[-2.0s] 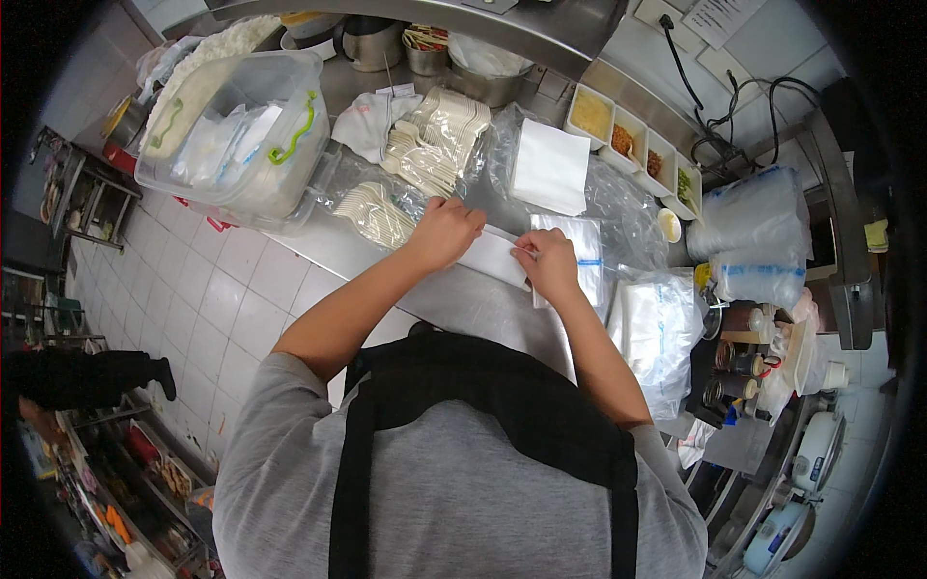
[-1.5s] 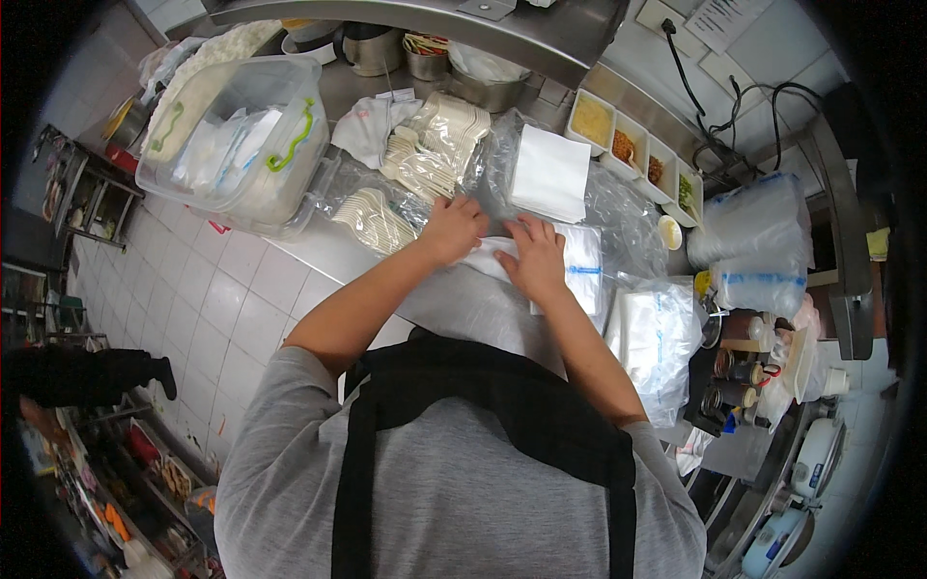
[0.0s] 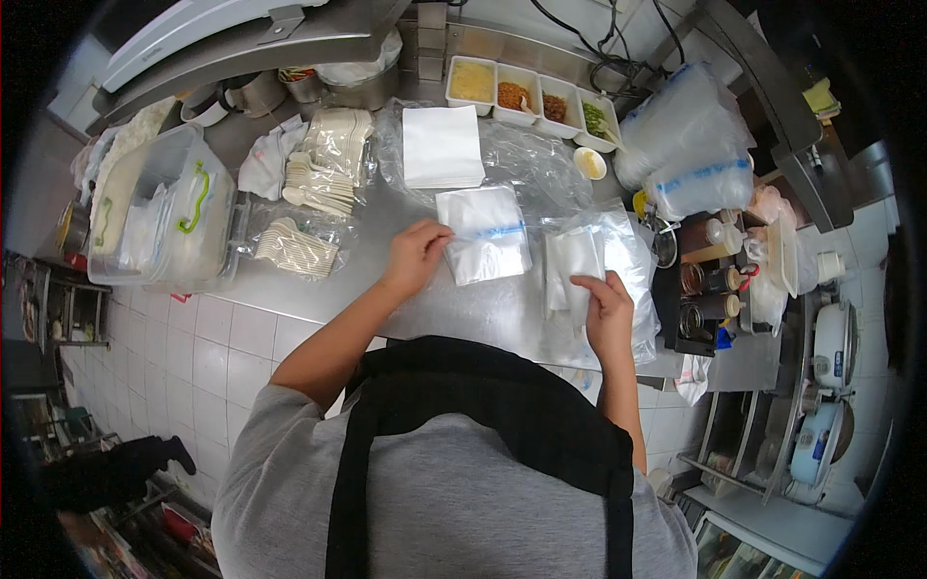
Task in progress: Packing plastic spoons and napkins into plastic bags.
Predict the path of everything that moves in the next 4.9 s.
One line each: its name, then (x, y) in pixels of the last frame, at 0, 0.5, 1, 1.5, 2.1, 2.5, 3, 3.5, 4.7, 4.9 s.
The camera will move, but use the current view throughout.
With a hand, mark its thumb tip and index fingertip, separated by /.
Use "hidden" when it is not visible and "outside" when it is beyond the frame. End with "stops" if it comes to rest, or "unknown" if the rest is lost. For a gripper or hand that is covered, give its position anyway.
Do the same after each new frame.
white paper napkin: (579, 269) (472, 219) (475, 222) (515, 236) (517, 258) (513, 241) (521, 249) (514, 267) (440, 263) (450, 244)
clear plastic bag with blue stripe: (485, 234) (450, 241) (411, 252) (445, 266) (462, 254) (491, 246) (520, 274) (533, 268) (468, 260) (495, 247)
left hand: (452, 245)/(452, 242) (427, 235)/(421, 237) (457, 207)/(424, 210) (459, 244)/(461, 239) (498, 292)/(534, 254) (532, 324)/(570, 295) (537, 303)/(567, 264) (466, 249)/(476, 221) (426, 222)/(432, 224) (432, 198)/(436, 204)
right hand: (592, 295)/(577, 276) (476, 247)/(472, 231) (467, 238)/(475, 229) (511, 253)/(520, 249) (513, 311)/(511, 287) (529, 281)/(520, 249) (524, 301)/(519, 285) (531, 301)/(525, 288) (519, 317)/(513, 284) (524, 337)/(531, 283)

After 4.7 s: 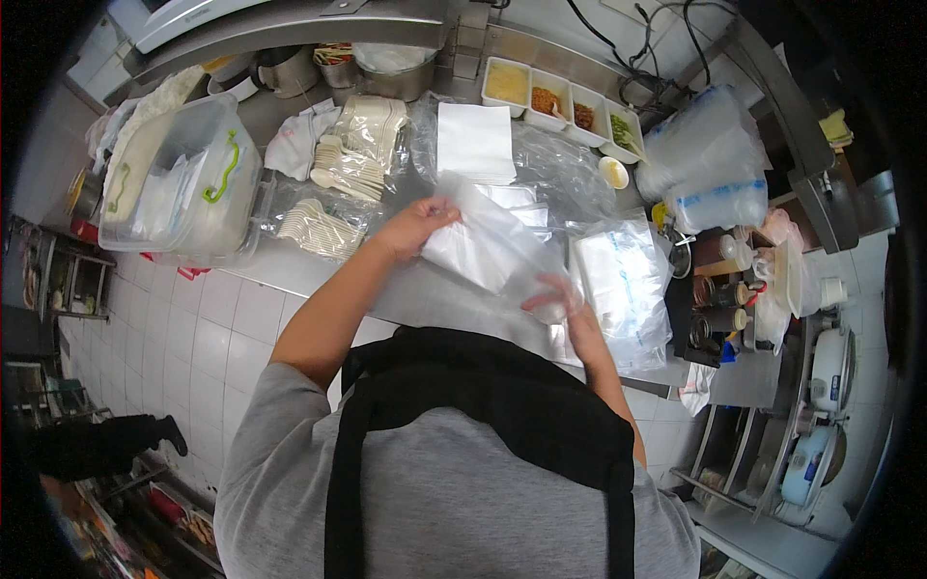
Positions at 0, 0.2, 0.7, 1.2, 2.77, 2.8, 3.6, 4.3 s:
white paper napkin: (471, 255) (484, 237) (580, 247) (624, 265) (597, 277) stops
clear plastic bag with blue stripe: (500, 253) (528, 242) (604, 257) (624, 281) stops
cream plastic spoon: hidden hidden hidden hidden hidden hidden (404, 194) (425, 242)
left hand: (456, 214)/(460, 217) (465, 191)/(468, 197) (574, 193)/(576, 195) (649, 233)/(647, 220) (398, 267)/(400, 258) (389, 257)/(391, 248) (375, 248)/(378, 237) (365, 266)/(369, 248)
right hand: (542, 314)/(537, 282) (546, 333)/(556, 281) (631, 329)/(660, 303) (597, 289)/(614, 257) (412, 204)/(411, 198) (402, 202)/(401, 196) (432, 198)/(434, 191) (443, 266)/(444, 258)

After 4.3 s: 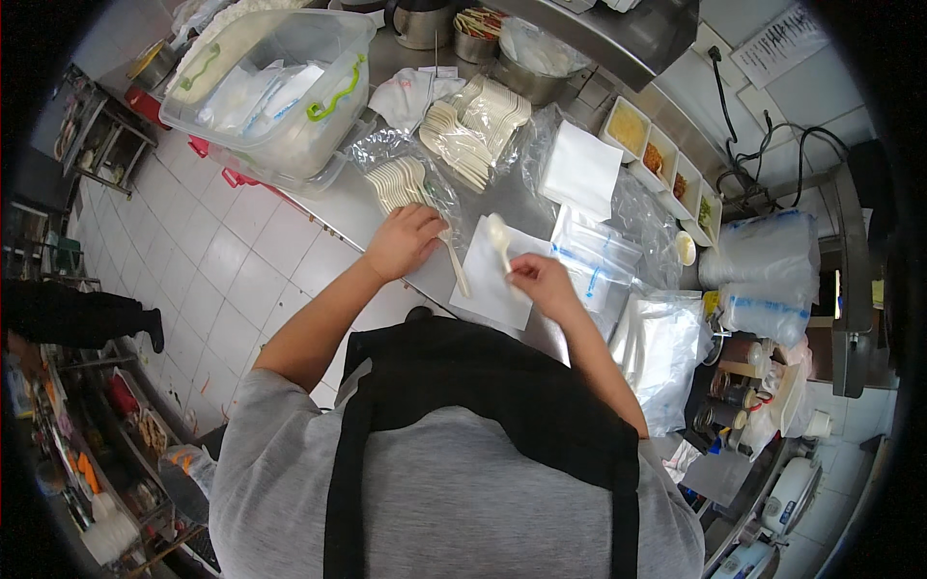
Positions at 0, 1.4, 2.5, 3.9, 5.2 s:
white paper napkin: (497, 275) (505, 265) (511, 272) (635, 335) (650, 342)
cream plastic spoon: (501, 246) (518, 263) (508, 272) hidden hidden
cream plastic fork: (455, 261) (518, 265) hidden hidden hidden
clear plastic bag with blue stripe: (594, 262) (594, 262) (594, 262) (594, 262) (538, 239)
left hand: (436, 247)/(448, 231) (466, 249)/(471, 241) (480, 290)/(485, 281) (485, 147)/(482, 125) (566, 217)/(566, 187)
right hand: (511, 275)/(513, 268) (539, 274)/(536, 264) (520, 275)/(522, 266) (640, 350)/(646, 326) (647, 363)/(644, 343)

